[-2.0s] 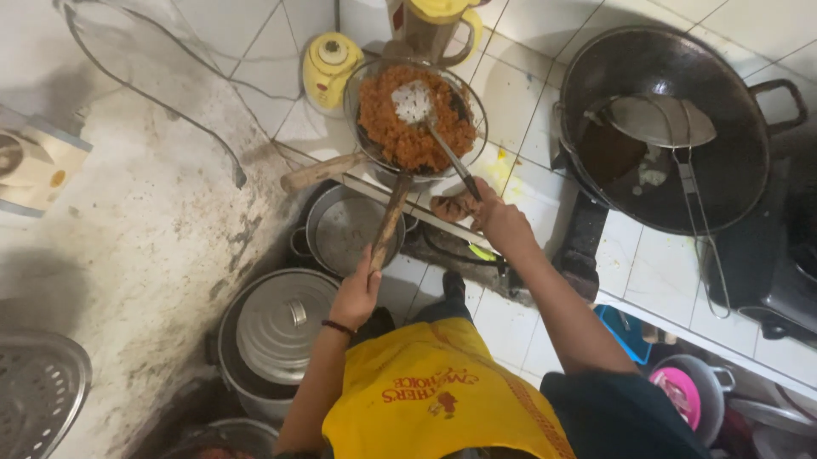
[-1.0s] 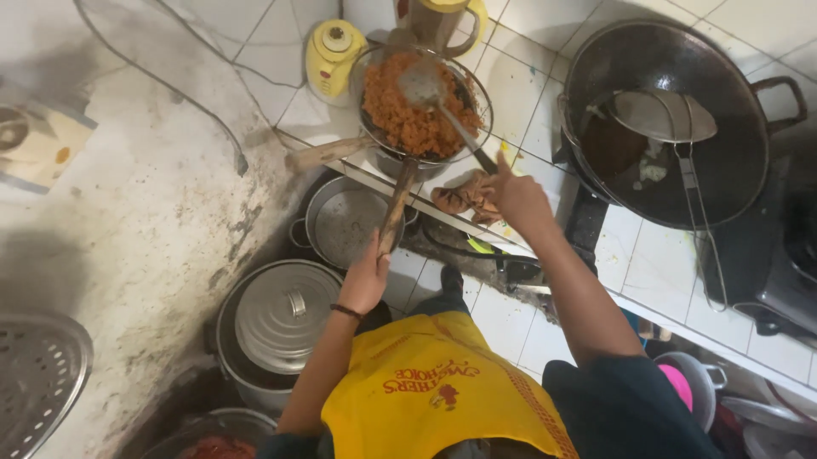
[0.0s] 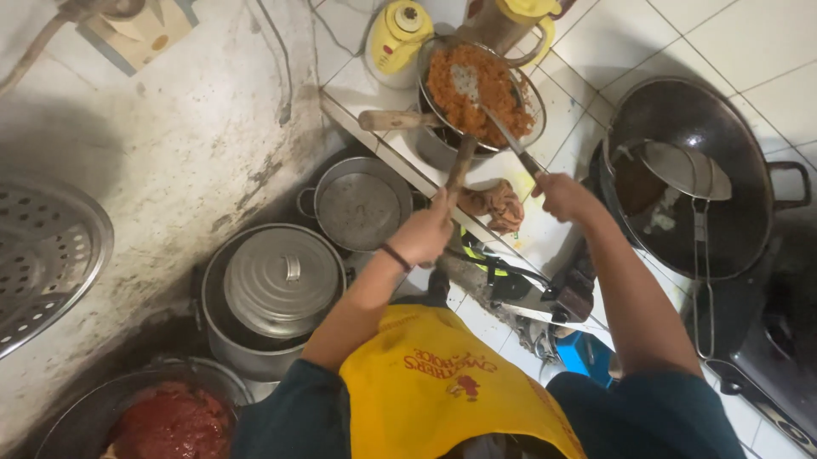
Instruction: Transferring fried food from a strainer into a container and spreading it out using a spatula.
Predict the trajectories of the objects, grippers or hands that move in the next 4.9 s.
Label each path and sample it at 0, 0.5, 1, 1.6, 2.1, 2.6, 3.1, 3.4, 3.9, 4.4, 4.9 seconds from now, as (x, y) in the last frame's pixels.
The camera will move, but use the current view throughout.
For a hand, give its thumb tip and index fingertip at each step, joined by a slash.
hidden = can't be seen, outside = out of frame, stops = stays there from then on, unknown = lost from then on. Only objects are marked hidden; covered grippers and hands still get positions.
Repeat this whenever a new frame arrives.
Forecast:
wire mesh strainer with wooden handle: (475, 121) (471, 118) (474, 112) (483, 106) (475, 101) (482, 94) (491, 87) (488, 88) (492, 89) (491, 84) (497, 82)
perforated metal spatula with black handle: (500, 126) (512, 125) (516, 106) (514, 96) (537, 52) (505, 78) (507, 76) (505, 78) (534, 58) (535, 86) (529, 85)
batch of orange fried food: (477, 93) (475, 89) (481, 85) (494, 83) (487, 79) (493, 70) (502, 64) (496, 64) (500, 70) (500, 60) (503, 60)
left hand: (455, 229)/(447, 194) (426, 200)/(429, 180) (422, 179)/(438, 163) (431, 156)/(444, 151) (416, 161)/(431, 147) (420, 141)/(436, 136) (434, 114)/(448, 120) (431, 113)/(455, 113) (429, 132)/(447, 123) (453, 122)/(466, 108) (462, 96)/(475, 99)
right hand: (541, 176)/(535, 196) (554, 163)/(554, 190) (563, 143)/(571, 156) (563, 107)/(575, 137) (595, 51)/(604, 87) (555, 93)/(569, 112) (554, 97)/(565, 112) (554, 105)/(565, 119) (586, 69)/(589, 100) (587, 121)/(591, 134) (574, 109)/(582, 119)

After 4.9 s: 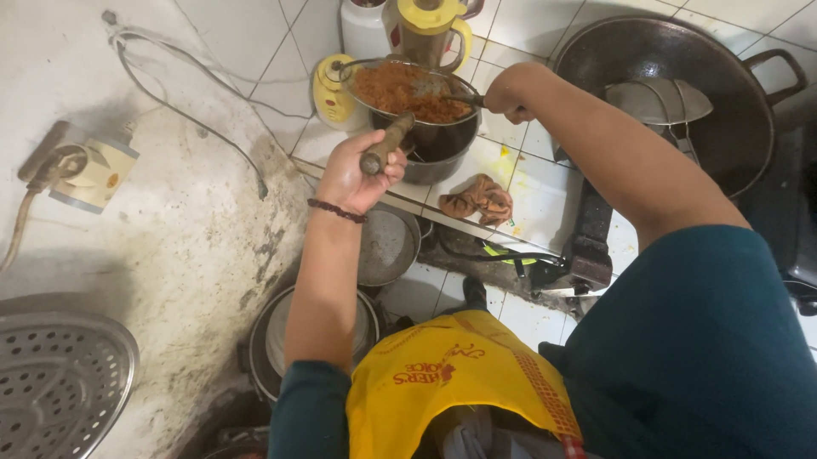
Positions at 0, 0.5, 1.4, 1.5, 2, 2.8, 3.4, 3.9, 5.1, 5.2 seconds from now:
wire mesh strainer with wooden handle: (408, 111) (405, 106) (403, 112) (402, 113) (400, 112) (415, 123) (423, 110) stops
perforated metal spatula with black handle: (457, 98) (457, 91) (455, 109) (454, 108) (454, 109) (432, 118) (435, 107) (431, 102) (454, 96) (455, 90)
batch of orange fried food: (406, 92) (400, 88) (395, 91) (395, 91) (395, 92) (413, 99) (424, 92) stops
left hand: (379, 134)/(396, 131) (374, 145)/(395, 132) (387, 132)/(392, 133) (386, 134)/(391, 134) (384, 131)/(392, 130) (414, 189)/(410, 184) (407, 125)/(395, 129) (404, 108)/(392, 115) (400, 158)/(395, 154) (388, 142)/(386, 138)
right hand: (507, 107)/(514, 114) (513, 112)/(516, 118) (503, 112)/(529, 135) (500, 113)/(526, 136) (500, 113)/(525, 138) (478, 127)/(507, 151) (523, 141)/(519, 140) (496, 125)/(505, 140) (487, 112)/(503, 121) (495, 111)/(513, 114)

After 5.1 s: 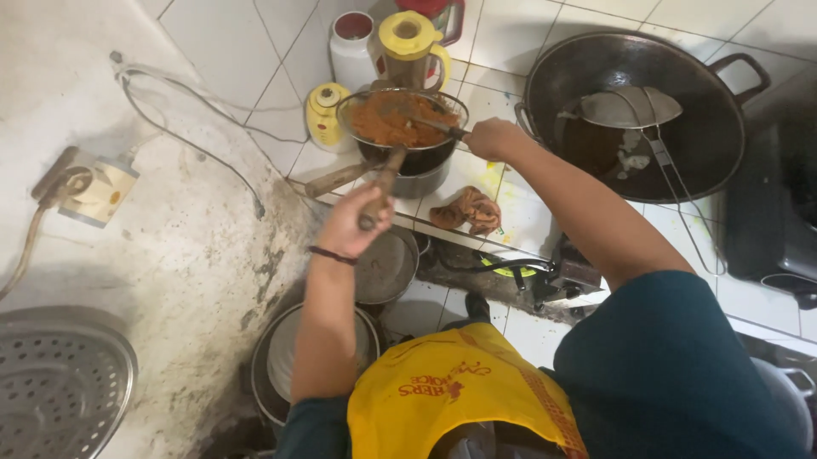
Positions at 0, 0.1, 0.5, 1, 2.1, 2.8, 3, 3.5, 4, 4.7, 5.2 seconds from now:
wire mesh strainer with wooden handle: (400, 138) (394, 134) (392, 134) (400, 166) (402, 162) (405, 158) (408, 153) (412, 146) (429, 128) (434, 148) (567, 172)
perforated metal spatula with black handle: (431, 122) (431, 117) (437, 103) (458, 131) (419, 134) (472, 154) (482, 151) (488, 149) (525, 143) (601, 192) (734, 351)
batch of orange fried food: (400, 121) (396, 118) (395, 119) (400, 140) (400, 140) (405, 134) (411, 128) (415, 119) (434, 96) (440, 122) (586, 143)
left hand: (378, 185)/(373, 182) (363, 171)/(363, 167) (356, 176)/(354, 169) (381, 265)/(382, 249) (387, 262)/(386, 251) (406, 245)/(396, 246) (405, 246)/(397, 244) (407, 245)/(388, 232) (422, 239)/(418, 232) (436, 251)/(426, 245) (530, 303)/(519, 292)
right hand: (464, 136)/(482, 142) (470, 134)/(489, 136) (493, 137)/(505, 120) (491, 162)/(492, 152) (477, 171)/(456, 154) (507, 207)/(502, 189) (507, 208)/(506, 189) (511, 211)/(513, 192) (539, 209)/(545, 195) (606, 279)/(621, 259) (736, 453)/(745, 432)

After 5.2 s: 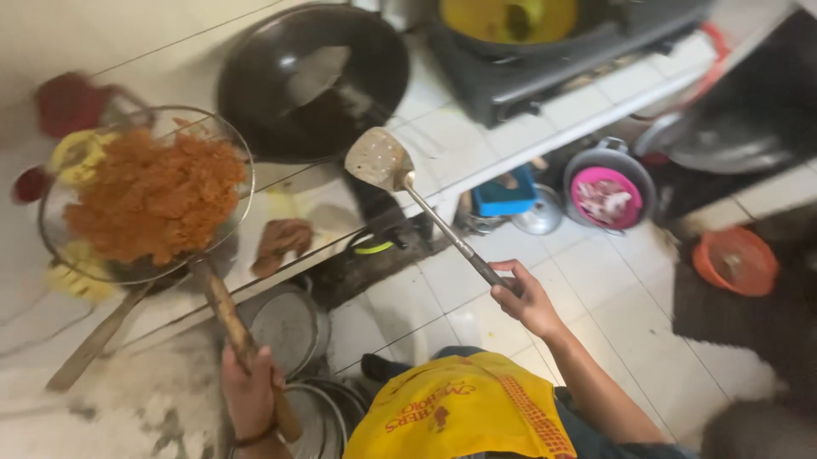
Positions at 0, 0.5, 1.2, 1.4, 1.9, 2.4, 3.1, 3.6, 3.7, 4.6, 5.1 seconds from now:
wire mesh strainer with wooden handle: (172, 227) (458, 52) outside outside outside outside outside outside outside outside outside
perforated metal spatula with black handle: (438, 221) (671, 201) outside outside outside outside outside outside outside outside outside
batch of orange fried food: (156, 194) outside outside outside outside outside outside outside outside outside outside
left hand: (264, 347)/(256, 342) (454, 226)/(447, 199) outside outside outside outside outside outside outside outside outside
right hand: (494, 289)/(490, 267) (686, 298)/(694, 278) outside outside outside outside outside outside outside outside outside

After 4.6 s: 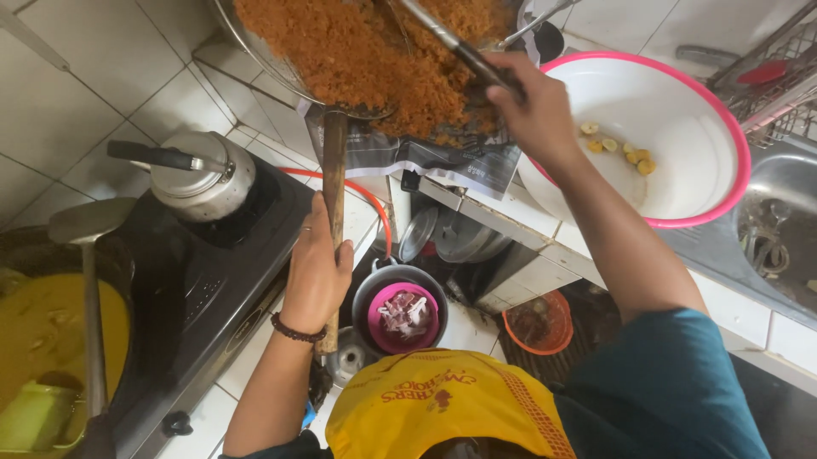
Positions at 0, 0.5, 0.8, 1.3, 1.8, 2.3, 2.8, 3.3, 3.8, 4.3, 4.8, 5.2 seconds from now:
wire mesh strainer with wooden handle: (332, 79) (338, 84) (355, 84) (350, 83) (367, 83) (364, 87) (353, 90) (354, 93) (353, 93) (362, 91) (375, 93) (375, 90)
perforated metal spatula with black handle: (437, 28) (466, 94) (492, 48) (457, 86) (484, 83) (487, 138) (497, 100) (508, 81) (491, 79) (480, 94) (493, 133) (495, 136)
batch of orange fried food: (345, 54) (357, 63) (391, 71) (383, 71) (412, 84) (417, 90) (416, 96) (437, 109) stops
left hand: (346, 247)/(318, 196) (346, 247)/(319, 194) (353, 243)/(328, 188) (354, 244)/(327, 190) (363, 228)/(340, 183) (360, 235)/(335, 185) (339, 246)/(319, 192) (339, 251)/(323, 195) (337, 249)/(325, 192) (338, 257)/(330, 201) stops
right hand: (491, 91)/(486, 54) (550, 160)/(543, 132) (531, 101)/(532, 72) (520, 147)/(515, 122) (567, 164)/(566, 148) (577, 190)/(552, 186) (552, 176)/(553, 147) (549, 163)/(555, 133) (527, 156)/(529, 128) (527, 171)/(530, 141) (560, 212)/(558, 192) (562, 219)/(563, 198)

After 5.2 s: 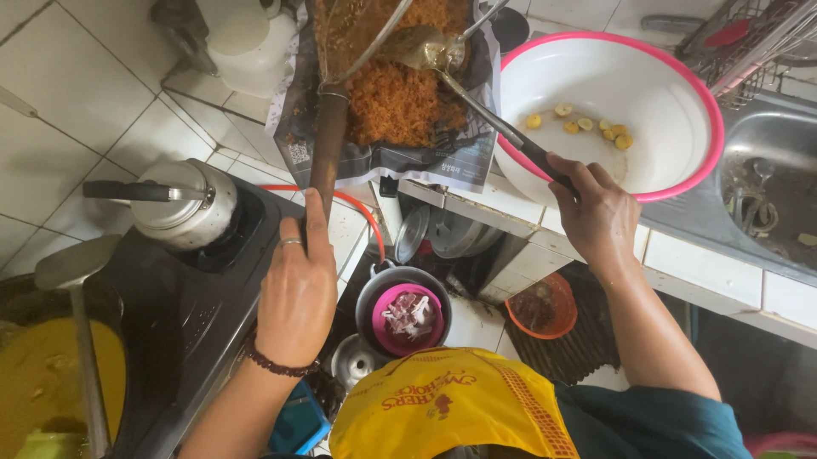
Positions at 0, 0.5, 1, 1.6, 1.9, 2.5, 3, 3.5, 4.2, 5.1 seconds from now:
wire mesh strainer with wooden handle: (340, 70) (327, 59) (328, 54) (351, 56) (374, 44) (393, 48) (395, 50) (371, 45) (367, 48) (345, 40)
perforated metal spatula with black handle: (475, 105) (487, 99) (430, 93) (472, 75) (476, 72) (488, 83) (463, 105) (479, 101) (453, 106) (492, 72)
left hand: (321, 248)/(309, 190) (324, 235)/(303, 174) (333, 231)/(309, 171) (345, 216)/(328, 160) (362, 199)/(343, 144) (385, 208)/(366, 153) (396, 204)/(376, 151) (383, 202)/(358, 147) (382, 204)/(354, 149) (380, 197)/(346, 152)
right hand: (552, 184)/(551, 161) (551, 189)/(561, 162) (491, 188)/(490, 171) (508, 175)/(507, 161) (517, 166)/(519, 146) (515, 191)/(517, 174) (510, 203)/(508, 188) (515, 205)/(518, 190) (506, 209)/(513, 190) (538, 172)/(522, 164)

